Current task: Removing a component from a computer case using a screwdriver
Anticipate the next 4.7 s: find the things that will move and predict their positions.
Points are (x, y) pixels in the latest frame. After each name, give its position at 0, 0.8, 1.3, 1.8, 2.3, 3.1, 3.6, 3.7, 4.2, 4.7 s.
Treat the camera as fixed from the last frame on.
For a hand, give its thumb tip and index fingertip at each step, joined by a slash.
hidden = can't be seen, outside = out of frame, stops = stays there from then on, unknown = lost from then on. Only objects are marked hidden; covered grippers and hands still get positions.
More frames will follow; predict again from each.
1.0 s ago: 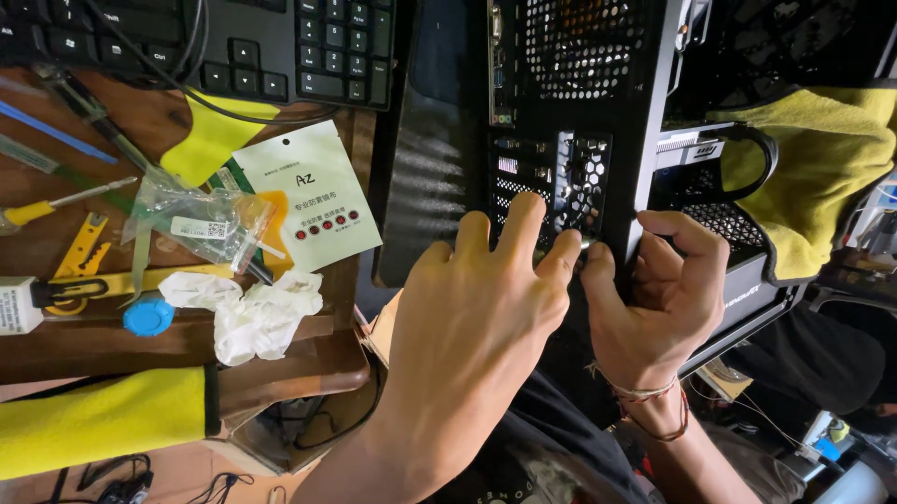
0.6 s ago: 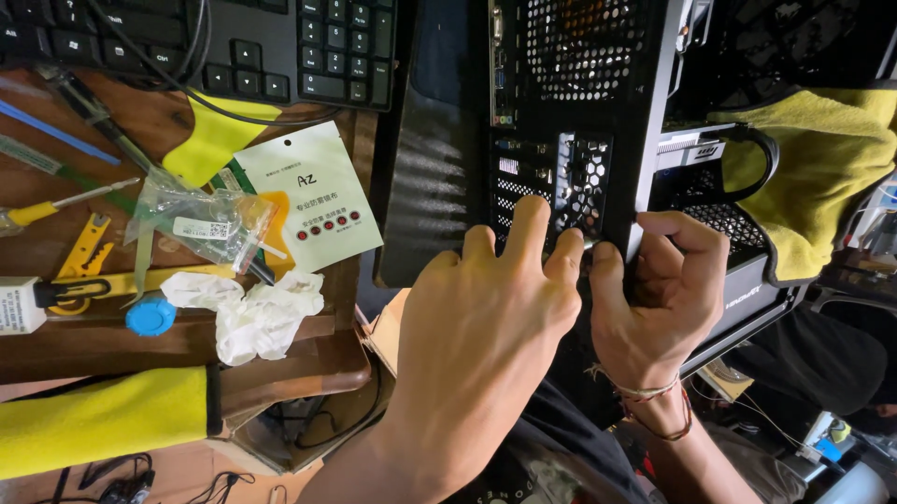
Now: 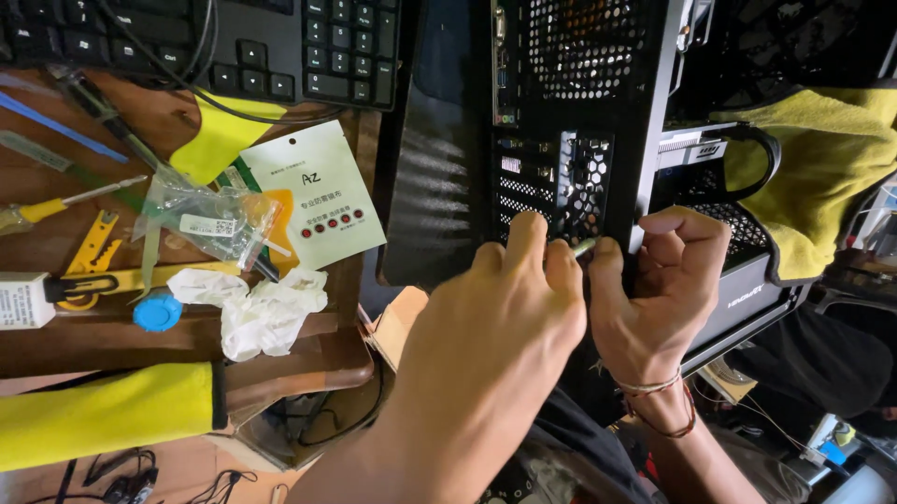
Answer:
screwdriver with green metallic tip: (579, 249) (570, 243) (581, 249) (587, 248) (567, 255) (465, 317) (512, 285) (517, 274) (515, 254) (529, 248)
small black screw: hidden hidden hidden hidden hidden (524, 311) (568, 276) (571, 260) (547, 236) (560, 227)
left hand: (518, 293)/(537, 303) (519, 272)/(547, 229) (542, 275)/(541, 304) (589, 257)/(565, 322) (508, 303)/(550, 241) (421, 323)/(448, 299) (473, 299)/(487, 265) (486, 292)/(493, 254) (488, 276)/(503, 246) (503, 260)/(518, 252)
right hand: (613, 239)/(649, 235) (605, 242)/(592, 234) (601, 238)/(607, 235) (595, 256)/(666, 217) (596, 263)/(685, 222) (530, 319)/(508, 307) (578, 287)/(559, 258) (578, 274)/(560, 248) (544, 344)/(527, 303) (599, 283)/(613, 266)

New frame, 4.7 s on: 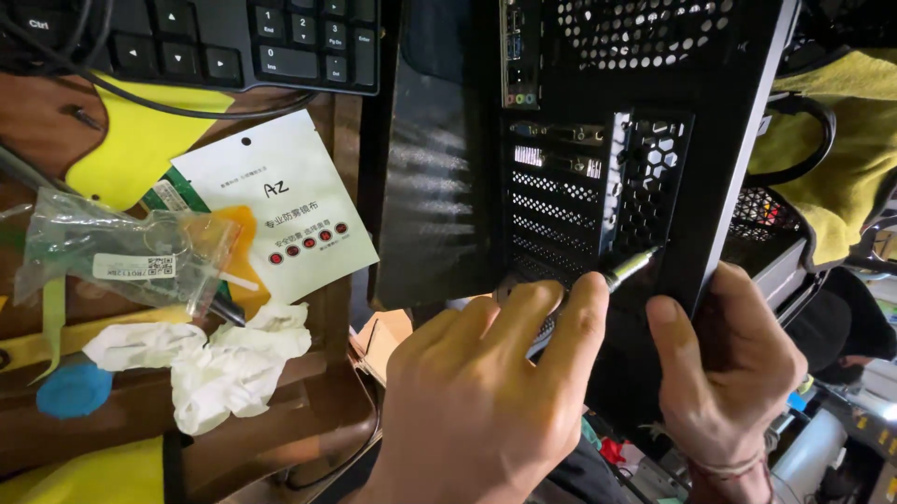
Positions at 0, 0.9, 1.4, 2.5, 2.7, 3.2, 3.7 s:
screwdriver with green metallic tip: (614, 277) (630, 282) (633, 290) (620, 305) (617, 325) (627, 317) (633, 278)
small black screw: (663, 246) (666, 253) (667, 256) (659, 270) (662, 287) (674, 275) (674, 242)
left hand: (577, 297)/(594, 282) (608, 310)/(607, 277) (604, 326)/(608, 282) (602, 333)/(596, 301) (592, 366)/(589, 322) (613, 350)/(602, 309) (631, 304)/(607, 274)
right hand: (665, 299)/(677, 275) (663, 293)/(677, 264) (669, 283)/(679, 264) (660, 290)/(685, 263) (653, 291)/(677, 263) (655, 301)/(738, 256) (655, 300)/(746, 262)

